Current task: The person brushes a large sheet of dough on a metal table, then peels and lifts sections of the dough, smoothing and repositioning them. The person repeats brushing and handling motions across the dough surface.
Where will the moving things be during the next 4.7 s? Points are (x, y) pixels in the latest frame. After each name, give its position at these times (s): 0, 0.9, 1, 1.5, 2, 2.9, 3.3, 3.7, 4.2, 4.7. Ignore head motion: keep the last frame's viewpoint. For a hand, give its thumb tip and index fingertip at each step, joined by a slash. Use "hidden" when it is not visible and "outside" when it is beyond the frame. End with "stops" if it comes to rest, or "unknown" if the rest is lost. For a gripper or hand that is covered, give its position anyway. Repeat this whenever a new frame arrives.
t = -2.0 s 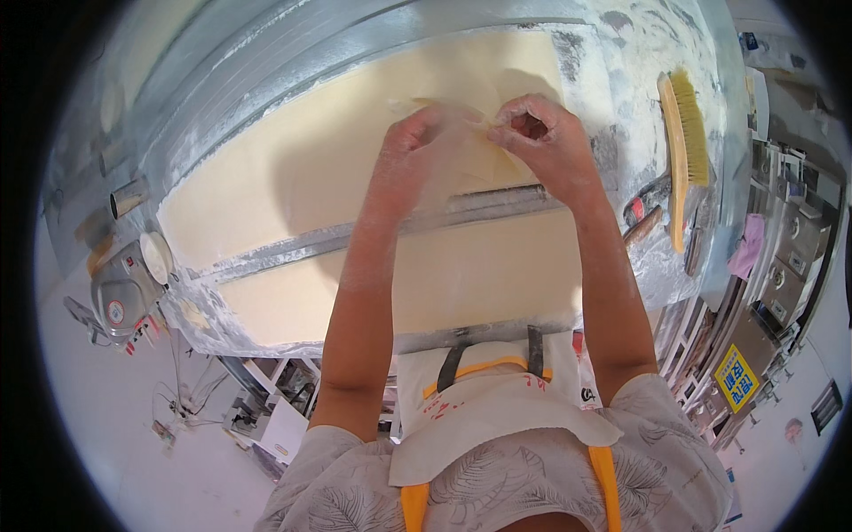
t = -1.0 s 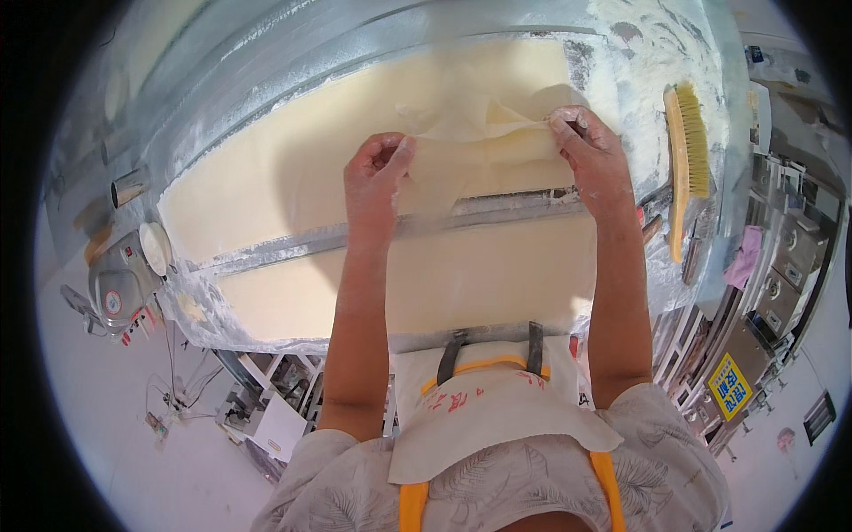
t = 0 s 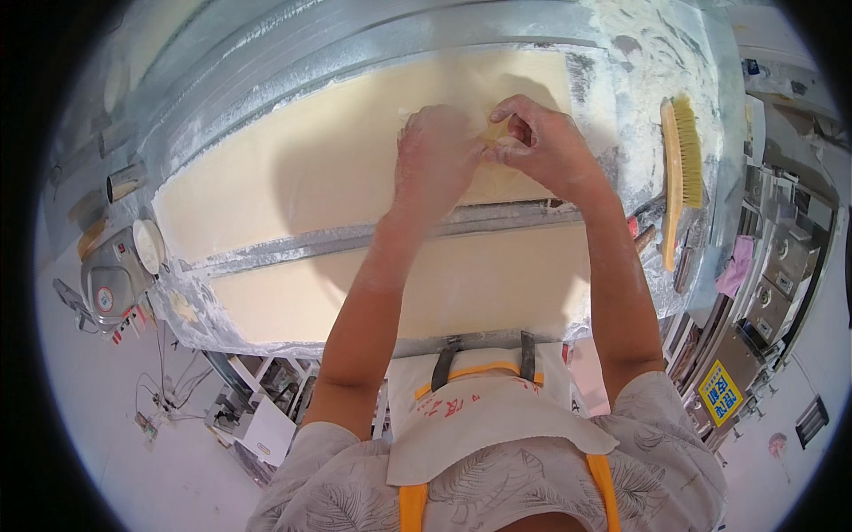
long thin dough sheet: (369, 154) (376, 155) (378, 155) (361, 161) (357, 154) (368, 153) (371, 153) (372, 150) (387, 140) (380, 146)
left hand: (472, 137)/(462, 127) (403, 117)/(401, 109) (396, 116)/(396, 110) (398, 106)/(395, 109) (610, 142)/(610, 128) (474, 156)/(468, 148) (516, 186)/(510, 185) (486, 114)/(480, 140) (530, 99)/(521, 98) (541, 200)/(532, 194)
right hand: (489, 152)/(500, 122) (551, 86)/(550, 87) (550, 89)/(548, 89) (574, 76)/(578, 88) (591, 122)/(564, 97) (555, 131)/(554, 121) (547, 147)/(543, 147) (539, 160)/(538, 160) (556, 169)/(544, 154) (553, 153)/(549, 154)

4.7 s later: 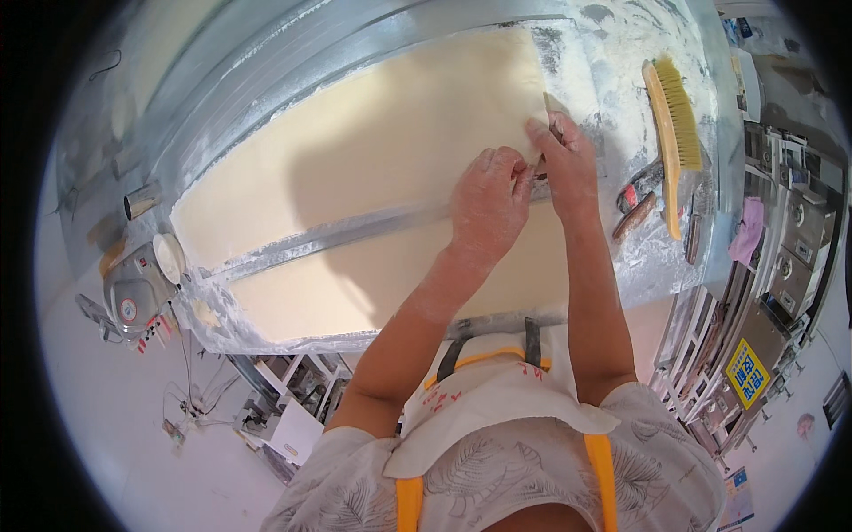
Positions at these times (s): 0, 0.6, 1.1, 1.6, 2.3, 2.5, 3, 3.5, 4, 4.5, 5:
long thin dough sheet: (366, 140) (364, 144) (337, 157) (330, 163) (333, 165) (311, 183) (311, 161) (197, 247) (199, 239) (159, 343) (183, 349)
left hand: (526, 174)/(515, 168) (398, 126)/(401, 118) (407, 98)/(406, 77) (382, 102)/(395, 86) (303, 103)/(300, 96) (380, 79)/(367, 67) (249, 143)/(254, 115) (161, 239)/(142, 216) unknown
right hand: (532, 127)/(529, 129) (492, 97)/(501, 80) (484, 110)/(488, 110) (408, 167)/(415, 139) (487, 129)/(475, 99) (377, 107)/(368, 84) (237, 194)/(230, 153) (299, 205)/(304, 185) (210, 280)/(203, 268) (163, 301)/(157, 283) (241, 350)/(233, 324)

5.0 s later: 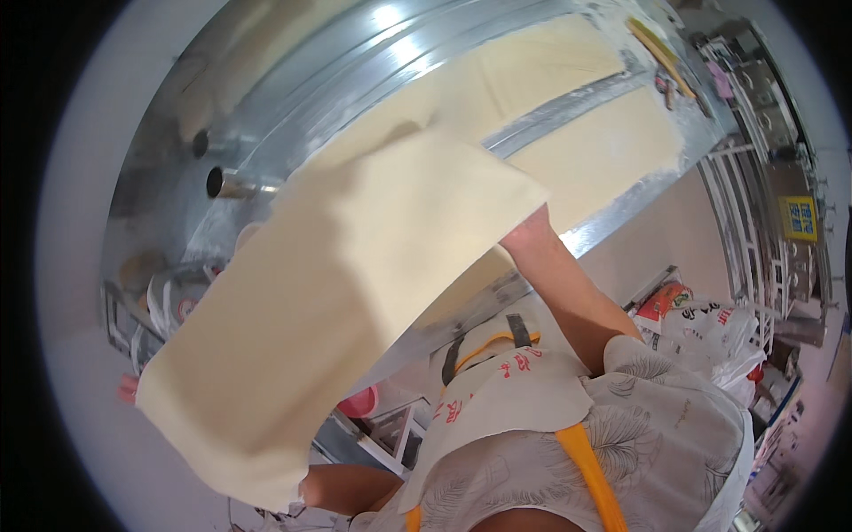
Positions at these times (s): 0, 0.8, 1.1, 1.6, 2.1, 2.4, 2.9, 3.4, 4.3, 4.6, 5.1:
long thin dough sheet: (339, 273) (632, 130) (582, 158) (628, 134) (617, 142) (596, 148) (578, 163) (542, 200) (469, 252) (464, 259) (457, 262)
right hand: (489, 193)/(476, 163) (661, 154)/(649, 147) (664, 140)/(657, 137) (665, 137)/(661, 136) (665, 136)/(661, 134) (667, 135)/(668, 132) (546, 139)/(534, 131) (445, 209)/(447, 191) (392, 238)/(390, 233) (389, 243)/(386, 236) (383, 233)/(380, 227)

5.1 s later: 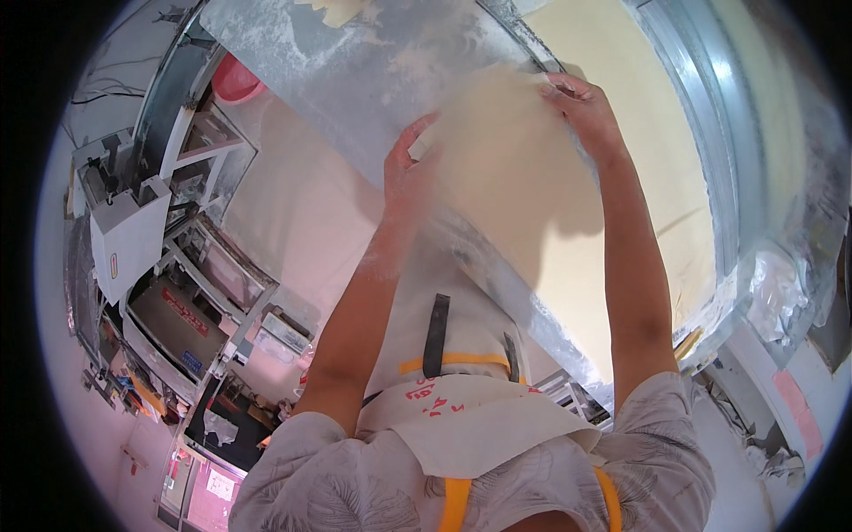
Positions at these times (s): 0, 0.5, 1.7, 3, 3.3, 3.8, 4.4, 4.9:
long thin dough sheet: (539, 213) (537, 210) (528, 205) (518, 223) (534, 230) stops
left hand: (442, 145)/(438, 120) (436, 141)/(441, 112) (445, 133)/(430, 127) (477, 165)/(491, 116) (450, 135)/(452, 97) outside (627, 202)/(622, 198) (632, 339)/(632, 335)
right hand: (542, 90)/(539, 81) (537, 92)/(540, 84) (520, 82)/(520, 79) (529, 263)/(549, 235) (553, 280)/(571, 259) (544, 249)/(548, 237) (535, 313)/(533, 303) (569, 374)/(568, 367)

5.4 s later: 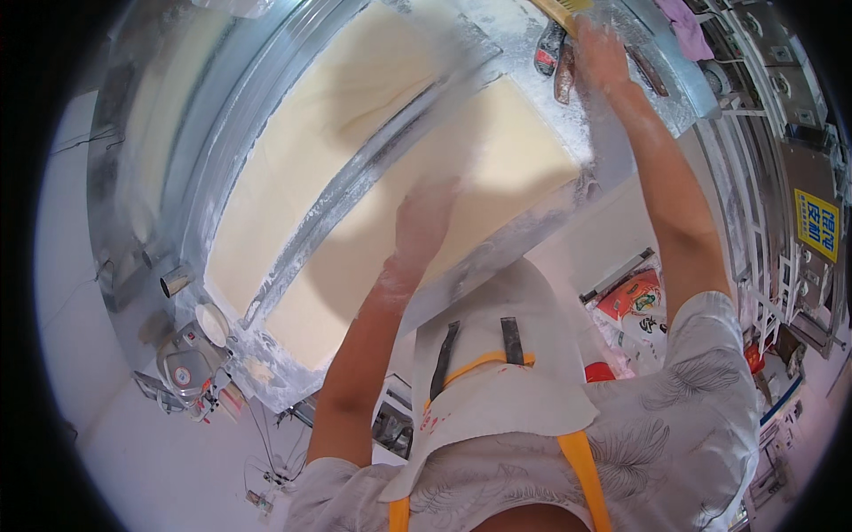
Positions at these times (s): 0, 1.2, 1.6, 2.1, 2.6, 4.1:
wooden brush with yellow bristles: (562, 13) (541, 138) (564, 162) (567, 155) (446, 232) (638, 179)
left hand: (449, 195)/(459, 177) (366, 289)/(367, 279) (367, 295)/(368, 285) (364, 306)/(365, 297) (355, 330)/(356, 321) (500, 291)/(497, 279)
right hand: (577, 43)/(580, 27) (562, 178)/(559, 170) (598, 192)/(591, 188) (593, 211)/(597, 182) (477, 277)/(474, 250) (669, 225)/(663, 206)

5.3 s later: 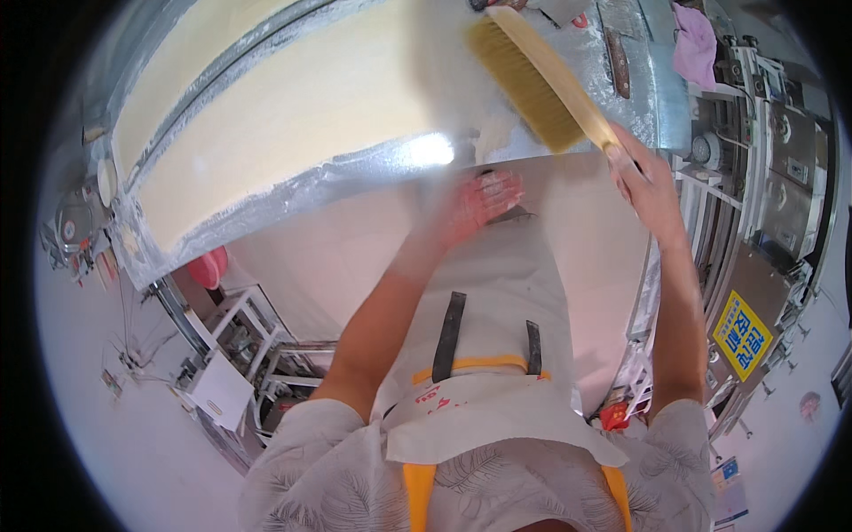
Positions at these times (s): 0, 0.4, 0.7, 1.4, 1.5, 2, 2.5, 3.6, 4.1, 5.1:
wooden brush with yellow bristles: (539, 82) (544, 141) (554, 186) (595, 161) (600, 149) (446, 69) (192, 185) (352, 99) (178, 216) (281, 182)
left hand: (475, 177)/(505, 177) (468, 148)/(512, 153) (472, 156)/(496, 152) (455, 172)/(469, 162) (424, 151)/(435, 134) (218, 123)/(221, 102) (176, 209)/(160, 194) (170, 262)/(167, 248) (160, 262)/(158, 251) (168, 280)/(165, 269)
right hand: (610, 150)/(601, 127) (616, 180)/(606, 157) (632, 226)/(621, 201) (650, 227)/(634, 204) (650, 225)/(634, 200) (490, 176)/(502, 137) (234, 233)/(216, 201) (353, 186)/(357, 151) (207, 263)/(210, 236) (304, 261)/(320, 234)

